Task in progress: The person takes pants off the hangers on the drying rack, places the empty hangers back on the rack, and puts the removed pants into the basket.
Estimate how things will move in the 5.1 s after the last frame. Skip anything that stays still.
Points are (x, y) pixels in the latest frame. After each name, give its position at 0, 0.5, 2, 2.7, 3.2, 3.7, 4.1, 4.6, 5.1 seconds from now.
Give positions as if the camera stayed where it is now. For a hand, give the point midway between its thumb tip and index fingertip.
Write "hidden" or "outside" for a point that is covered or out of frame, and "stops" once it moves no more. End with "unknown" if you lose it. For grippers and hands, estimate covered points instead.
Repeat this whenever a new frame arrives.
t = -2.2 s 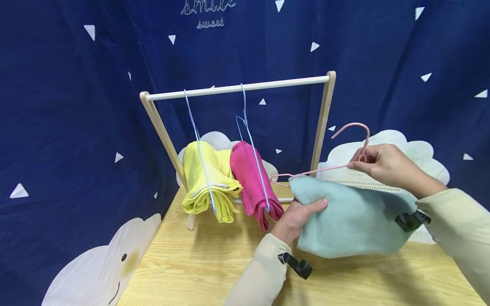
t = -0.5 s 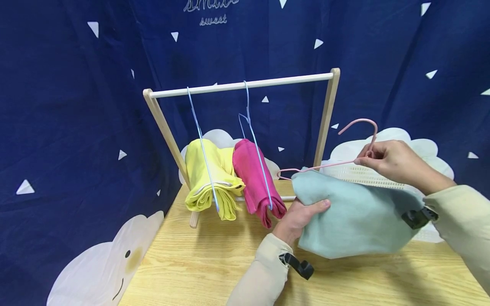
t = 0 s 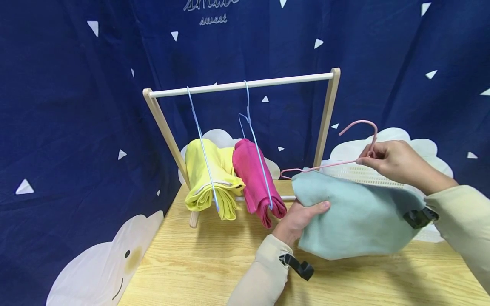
pale green folded pants: (358, 216) (357, 216) (361, 222) (362, 220) (368, 220) (389, 217) (399, 211) (390, 201) (382, 199)
pink wire hanger: (367, 161) (371, 161) (413, 155) (413, 154) (411, 147) (407, 140) (393, 134) (378, 135) (370, 143)
left hand: (330, 199) (330, 200) (330, 196) (331, 194) (335, 190) (352, 184) (361, 177) (361, 173) (352, 175)
right hand: (362, 163) (365, 163) (409, 153) (408, 151) (406, 144) (400, 135) (387, 128) (370, 131) (362, 142)

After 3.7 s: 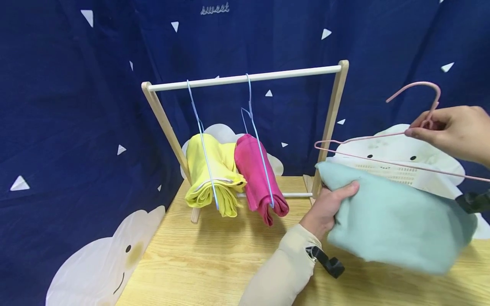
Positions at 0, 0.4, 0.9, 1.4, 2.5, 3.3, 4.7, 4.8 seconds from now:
pale green folded pants: (397, 219) (408, 213) (398, 202) (390, 200) (382, 197) (373, 196) (368, 196) (368, 196)
pink wire hanger: (420, 139) (405, 132) (388, 132) (378, 141) (378, 150) (379, 152) (371, 160) (370, 161)
left hand: (358, 183) (369, 177) (367, 172) (358, 174) (352, 189) (347, 186) (336, 214) (327, 213)
right hand: (411, 133) (397, 126) (379, 128) (370, 140) (370, 147) (372, 151) (367, 157) (366, 158)

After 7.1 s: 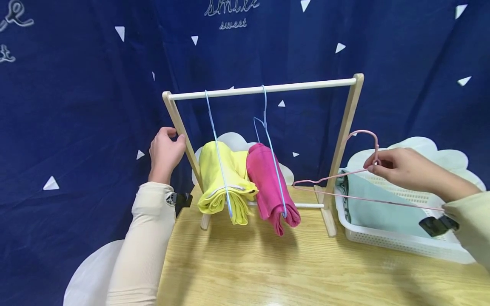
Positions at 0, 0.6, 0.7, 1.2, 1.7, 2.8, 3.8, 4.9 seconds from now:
pink wire hanger: (373, 172) (374, 171) (372, 172) (367, 169) (354, 161) (348, 136) (338, 124) (331, 132)
right hand: (367, 169) (368, 169) (366, 170) (362, 167) (352, 156) (348, 127) (337, 114) (328, 127)

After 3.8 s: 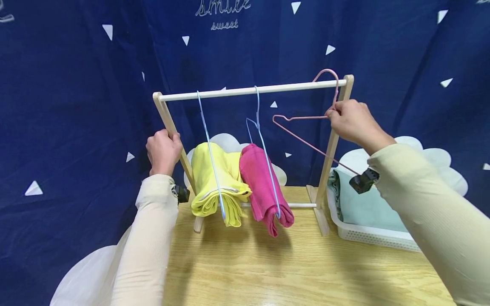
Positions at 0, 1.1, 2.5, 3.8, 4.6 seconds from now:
pink wire hanger: (329, 124) (322, 132) stops
left hand: (177, 135) (178, 135) (212, 122) (271, 144) (256, 136)
right hand: (329, 114) (320, 127) (350, 117) (337, 118) (336, 118)

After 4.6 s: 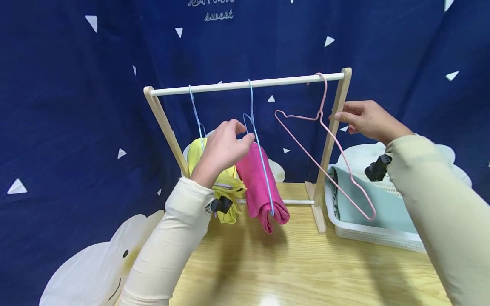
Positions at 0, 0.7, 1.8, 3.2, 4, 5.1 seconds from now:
blue wire hanger: (253, 127) (253, 127) (254, 129) (252, 129) (250, 125) (244, 131)
magenta folded pants: (262, 184) (261, 183) (262, 185) (259, 188) (259, 185) (257, 196)

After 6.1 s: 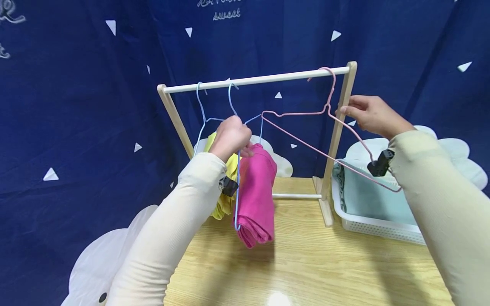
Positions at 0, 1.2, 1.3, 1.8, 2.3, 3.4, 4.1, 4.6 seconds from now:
blue wire hanger: (241, 134) (244, 147) (246, 146) (252, 151) (264, 160) (275, 161) (267, 161) (266, 162)
magenta folded pants: (256, 196) (240, 206) (240, 204) (238, 210) (239, 216) (281, 211) (289, 219) (291, 219)
left hand: (248, 133) (248, 144) (250, 143) (258, 148) (267, 156) (280, 156) (270, 155) (271, 158)
right hand: (341, 105) (341, 106) (341, 106) (341, 107) (342, 106) (341, 107) (341, 111) (354, 100)

